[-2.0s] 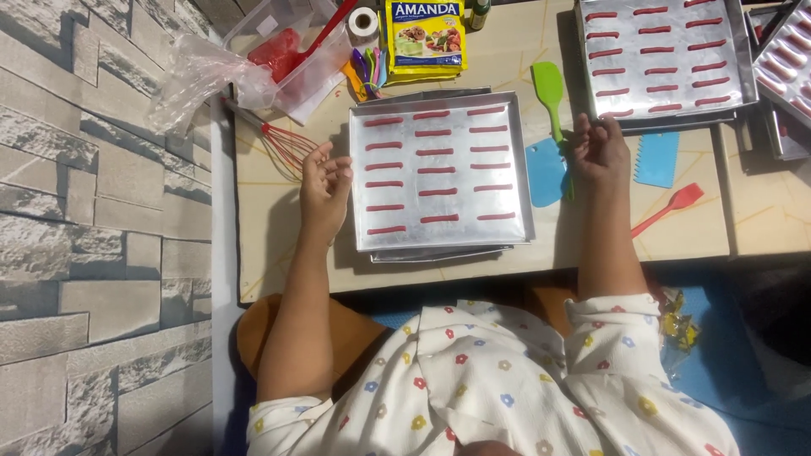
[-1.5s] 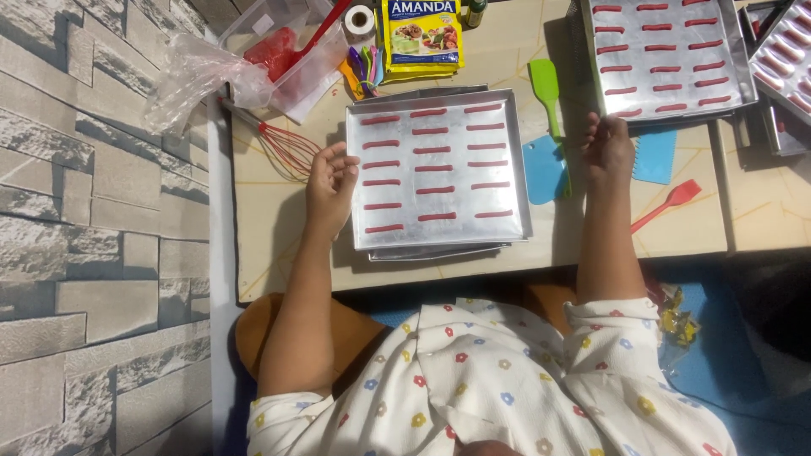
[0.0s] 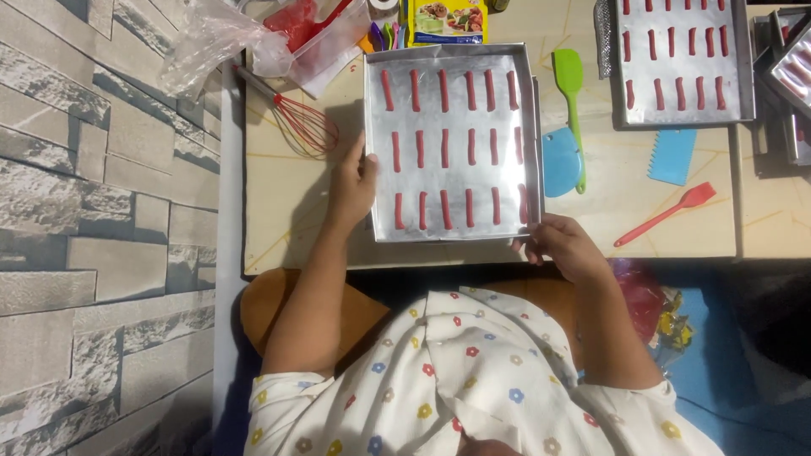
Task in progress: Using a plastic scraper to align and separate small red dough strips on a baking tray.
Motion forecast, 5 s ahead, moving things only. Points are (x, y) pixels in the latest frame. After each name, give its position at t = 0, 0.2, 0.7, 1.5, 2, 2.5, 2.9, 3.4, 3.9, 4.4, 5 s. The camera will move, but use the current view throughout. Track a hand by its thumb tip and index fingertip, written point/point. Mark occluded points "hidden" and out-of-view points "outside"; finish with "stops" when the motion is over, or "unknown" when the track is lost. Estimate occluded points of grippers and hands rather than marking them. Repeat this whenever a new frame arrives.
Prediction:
smooth blue plastic scraper: (560, 161) (560, 161) (560, 161) (563, 151) (577, 113) (467, 132) (463, 114) (420, 98) (411, 109) (407, 106) (434, 82)
right hand: (529, 224)/(515, 233) (530, 222)/(518, 236) (536, 216)/(534, 222) (550, 178)/(598, 145) (587, 131)/(600, 121) (498, 126)/(480, 126) (491, 115)/(479, 111) (432, 97)/(439, 76) (427, 112)/(427, 94) (419, 115)/(418, 98) (446, 94)/(448, 72)

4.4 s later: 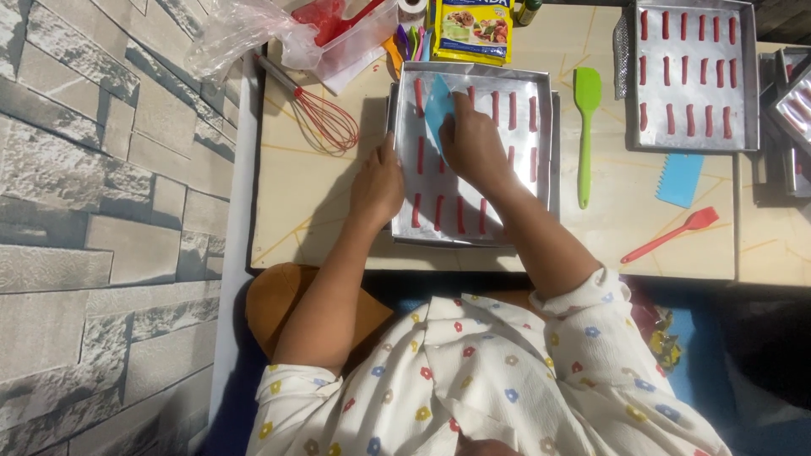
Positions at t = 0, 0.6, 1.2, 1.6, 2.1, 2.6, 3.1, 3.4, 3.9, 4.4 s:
smooth blue plastic scraper: (438, 111) (470, 89) (481, 67) (492, 72) (509, 78) (534, 79) (511, 82) (506, 83) (518, 86) (534, 86)
right hand: (448, 121)/(447, 104) (478, 102)/(481, 81) (491, 81)/(495, 63) (514, 69)/(508, 61) (538, 79)/(529, 70) (547, 85)/(550, 84) (509, 101)/(516, 90) (505, 100)/(510, 85) (518, 97)/(526, 84) (537, 102)/(547, 85)

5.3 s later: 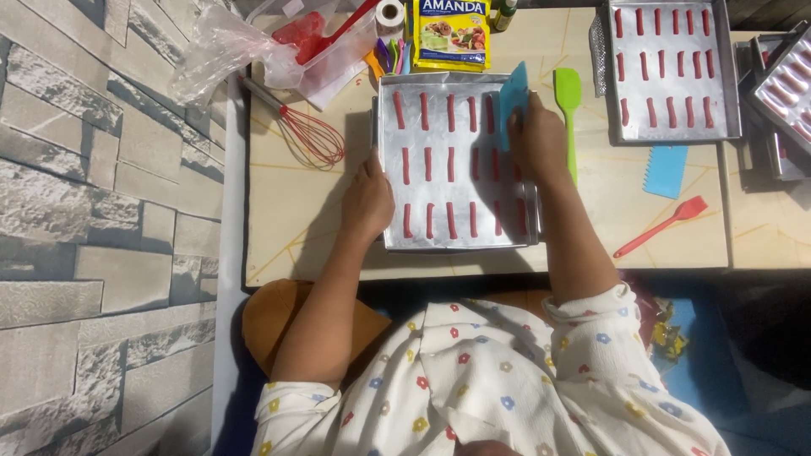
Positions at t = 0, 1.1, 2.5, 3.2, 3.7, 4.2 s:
smooth blue plastic scraper: (513, 99) (529, 93) (583, 131) (606, 170) stops
right hand: (514, 113)/(526, 100) (528, 110)/(539, 98) (586, 141)/(586, 148) (614, 180)/(642, 160) (566, 172)/(574, 169) (559, 178)/(565, 179)

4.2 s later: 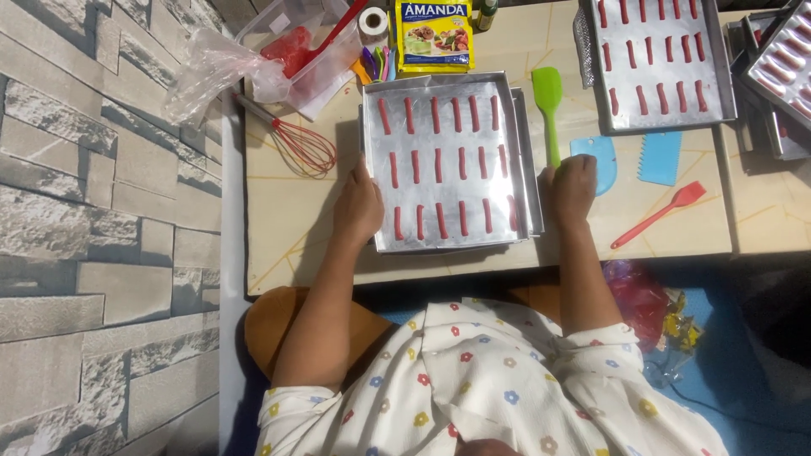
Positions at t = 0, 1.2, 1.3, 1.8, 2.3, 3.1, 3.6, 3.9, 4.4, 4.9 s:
green silicone spatula: (550, 119) (518, 49) stops
red silicone pastry brush: (660, 213) (660, 213) (660, 213) (660, 213) (665, 205) (566, 113) (533, 60) (526, 39) (521, 38) (536, 34)
right hand: (554, 171)/(560, 171) (526, 94)/(532, 77) (530, 92)/(536, 79) (561, 179)/(574, 168) (648, 220)/(682, 199) (561, 129)/(569, 114) (525, 76)/(534, 64) (520, 56)/(525, 42) (521, 51)/(526, 37) (531, 49)/(536, 35)

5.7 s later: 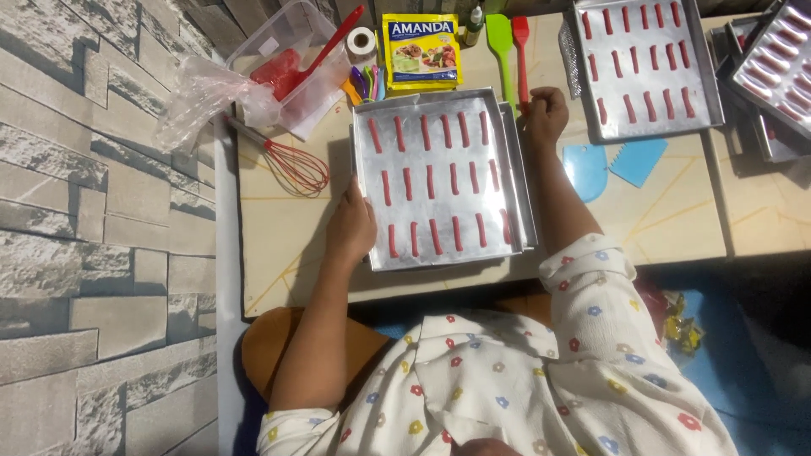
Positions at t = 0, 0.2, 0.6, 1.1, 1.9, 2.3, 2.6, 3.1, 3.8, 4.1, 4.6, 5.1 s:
metal baking tray with red dough strips: (436, 177) (433, 178) (437, 184) (439, 184) (436, 181) (436, 180) (435, 179) (436, 179) (435, 181) (437, 249) hidden hidden
metal baking tray with red dough strips: (645, 61) (645, 61) (645, 61) (645, 61) (645, 61) (645, 61) (650, 70) (652, 66) (595, 90) (460, 160) (435, 184) (434, 185)
left hand: (366, 200)/(354, 178) (365, 203)/(355, 183) (366, 206)/(356, 181) (362, 201)/(346, 172) (365, 195)/(359, 174) (365, 194)/(357, 173) (364, 194)/(357, 173) (365, 193)/(357, 172) (361, 194)/(357, 170) (319, 174)/(334, 158) (341, 187)/(339, 173) (341, 187)/(336, 168)
right hand: (537, 100)/(532, 94) (534, 116)/(529, 117) (532, 145)/(535, 145) (534, 148)/(534, 150) (543, 153)/(545, 147) (606, 154)/(606, 151) (614, 143)/(611, 144) (621, 136)/(621, 135) (635, 186)/(641, 165) (565, 220)/(568, 189) (532, 230)/(532, 200) (584, 188)/(604, 175)

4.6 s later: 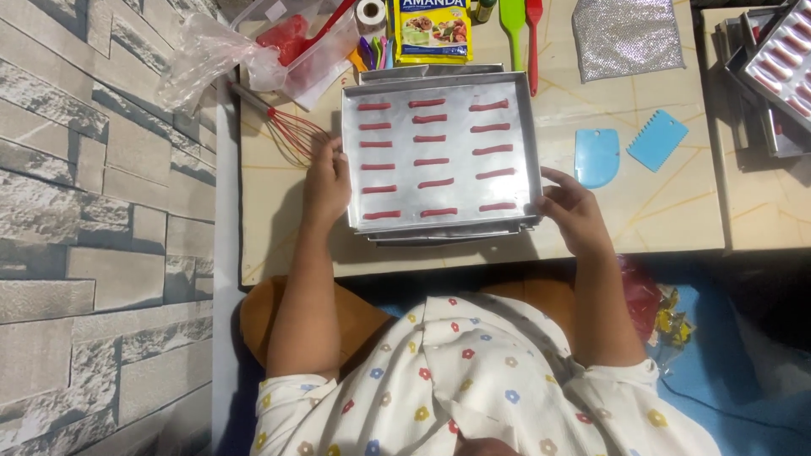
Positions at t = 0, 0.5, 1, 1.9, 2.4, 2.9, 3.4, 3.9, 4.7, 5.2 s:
smooth blue plastic scraper: (596, 157) (596, 152) (598, 147) (587, 104) (478, 88) (482, 100) (479, 84) (483, 100) (480, 104) (479, 95)
right hand: (535, 202)/(537, 171) (589, 162)/(611, 149) (577, 157)/(634, 139) (591, 121)/(594, 106) (502, 90)/(492, 82) (503, 97)/(497, 93) (501, 89)/(494, 74) (505, 101)/(495, 92) (504, 104)/(501, 98) (506, 97)/(499, 89)

